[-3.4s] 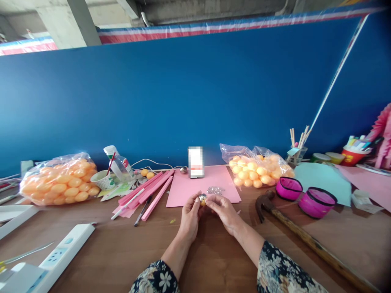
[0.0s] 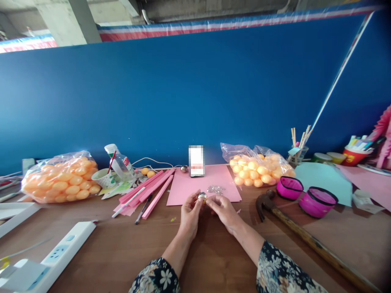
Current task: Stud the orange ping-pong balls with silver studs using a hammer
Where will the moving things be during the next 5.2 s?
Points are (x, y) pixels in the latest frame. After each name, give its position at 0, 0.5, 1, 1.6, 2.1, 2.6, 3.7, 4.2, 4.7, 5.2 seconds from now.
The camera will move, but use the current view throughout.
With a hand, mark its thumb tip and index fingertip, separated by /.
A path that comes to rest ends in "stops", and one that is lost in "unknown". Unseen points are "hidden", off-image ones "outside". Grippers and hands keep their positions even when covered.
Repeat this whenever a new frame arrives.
claw hammer with wooden handle: (306, 237) (306, 237) (306, 237) (306, 237) (306, 237) (306, 237) (303, 238) (296, 238) (254, 238) (254, 240)
left hand: (202, 198)/(199, 189) (203, 198)/(200, 190) (203, 199)/(200, 190) (204, 199)/(201, 190) (205, 200)/(202, 190) (205, 199)/(202, 191) (201, 198)/(201, 191) (202, 198)/(199, 189) (203, 198)/(199, 189) (210, 201)/(206, 192)
right hand: (206, 200)/(206, 203) (207, 200)/(207, 203) (207, 200)/(208, 202) (207, 199)/(208, 202) (209, 197)/(210, 201) (208, 198)/(208, 196) (284, 226)/(279, 214) (288, 228)/(279, 214) (241, 208)/(236, 205) (242, 213)/(234, 208)

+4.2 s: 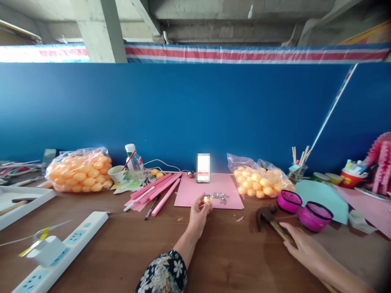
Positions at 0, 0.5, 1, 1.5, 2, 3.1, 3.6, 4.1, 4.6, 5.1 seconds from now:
orange ping-pong ball with silver studs: (208, 200) (207, 199) (212, 202) (212, 203) (216, 204) (215, 204) (214, 203) (215, 205) (215, 206) (213, 203)
claw hammer with wooden handle: (294, 247) (258, 235) (257, 238) (257, 238) (264, 240) (266, 242) stops
left hand: (209, 201)/(206, 193) (210, 201)/(206, 193) (216, 204)/(212, 197) (217, 206)/(211, 197) (218, 208)/(213, 197) (219, 209)/(214, 198) (219, 208)/(214, 198) (220, 209)/(216, 197) (220, 211)/(215, 201) (218, 205)/(210, 197)
right hand: (287, 238)/(279, 225) (246, 211)/(241, 209) (246, 216)/(239, 212) (245, 217)/(239, 213) (248, 215)/(242, 212) (248, 216)/(241, 213) (248, 216)/(241, 212) (249, 215)/(242, 210) (247, 217)/(242, 213) (247, 217)/(242, 213)

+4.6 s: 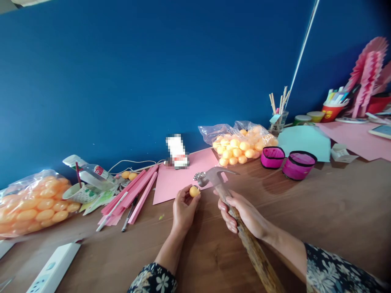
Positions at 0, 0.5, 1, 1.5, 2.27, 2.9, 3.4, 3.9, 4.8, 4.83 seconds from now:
left hand: (200, 195)/(193, 186) (195, 192)/(187, 184) (198, 194)/(191, 185) (197, 194)/(191, 184) (193, 192)/(189, 182) stops

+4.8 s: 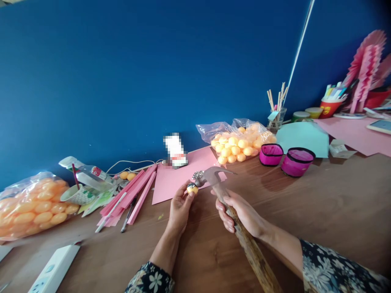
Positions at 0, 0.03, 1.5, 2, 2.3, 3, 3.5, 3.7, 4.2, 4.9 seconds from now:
claw hammer with wooden handle: (241, 230) (241, 230) (241, 228) (239, 231) (240, 228) (243, 228) (255, 240) (284, 250) (299, 224) (302, 219)
left hand: (193, 192)/(188, 179) (192, 192)/(187, 179) (189, 189)/(193, 184) (190, 189)/(192, 184) (192, 191)/(189, 181) (189, 190)/(190, 180) (184, 188)/(185, 180) stops
right hand: (223, 196)/(216, 194) (223, 196)/(216, 194) (224, 196)/(217, 192) (222, 197)/(215, 193) (223, 196)/(217, 193) (224, 195)/(217, 192) (233, 186)/(226, 193) (241, 191)/(235, 191) (260, 194)/(253, 185) (264, 188)/(259, 181)

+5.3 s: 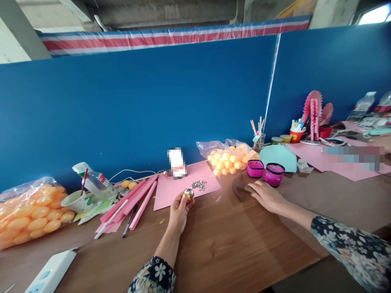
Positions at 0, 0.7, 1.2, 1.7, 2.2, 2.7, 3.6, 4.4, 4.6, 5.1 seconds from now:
claw hammer with wooden handle: (280, 212) (251, 197) stops
right hand: (253, 192)/(247, 187) (231, 201)/(221, 193) (208, 184)/(202, 183) (224, 159)/(219, 160) unknown

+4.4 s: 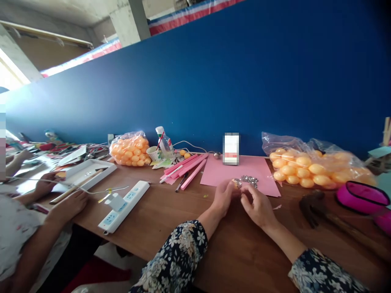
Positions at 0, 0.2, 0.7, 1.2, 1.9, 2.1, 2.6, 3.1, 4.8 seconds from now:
orange ping-pong ball with silver studs: (236, 184) (235, 184) (239, 186) (239, 189) (239, 190) (238, 189) (239, 190) (240, 190) (245, 191)
left hand: (235, 181)/(240, 183) (235, 181)/(240, 183) (237, 183)/(241, 183) (236, 184)/(239, 183) (237, 185)/(239, 183) (237, 185)/(239, 183) (237, 186)/(239, 183) (238, 186)/(240, 184) (245, 195)/(244, 188)
right hand: (244, 194)/(242, 192) (247, 191)/(245, 196) (244, 194)/(243, 194) (244, 196)/(243, 195) (245, 194)/(244, 192) (244, 194)/(244, 191) (244, 195)/(243, 192) (243, 195)/(243, 191) (365, 267)/(352, 262)

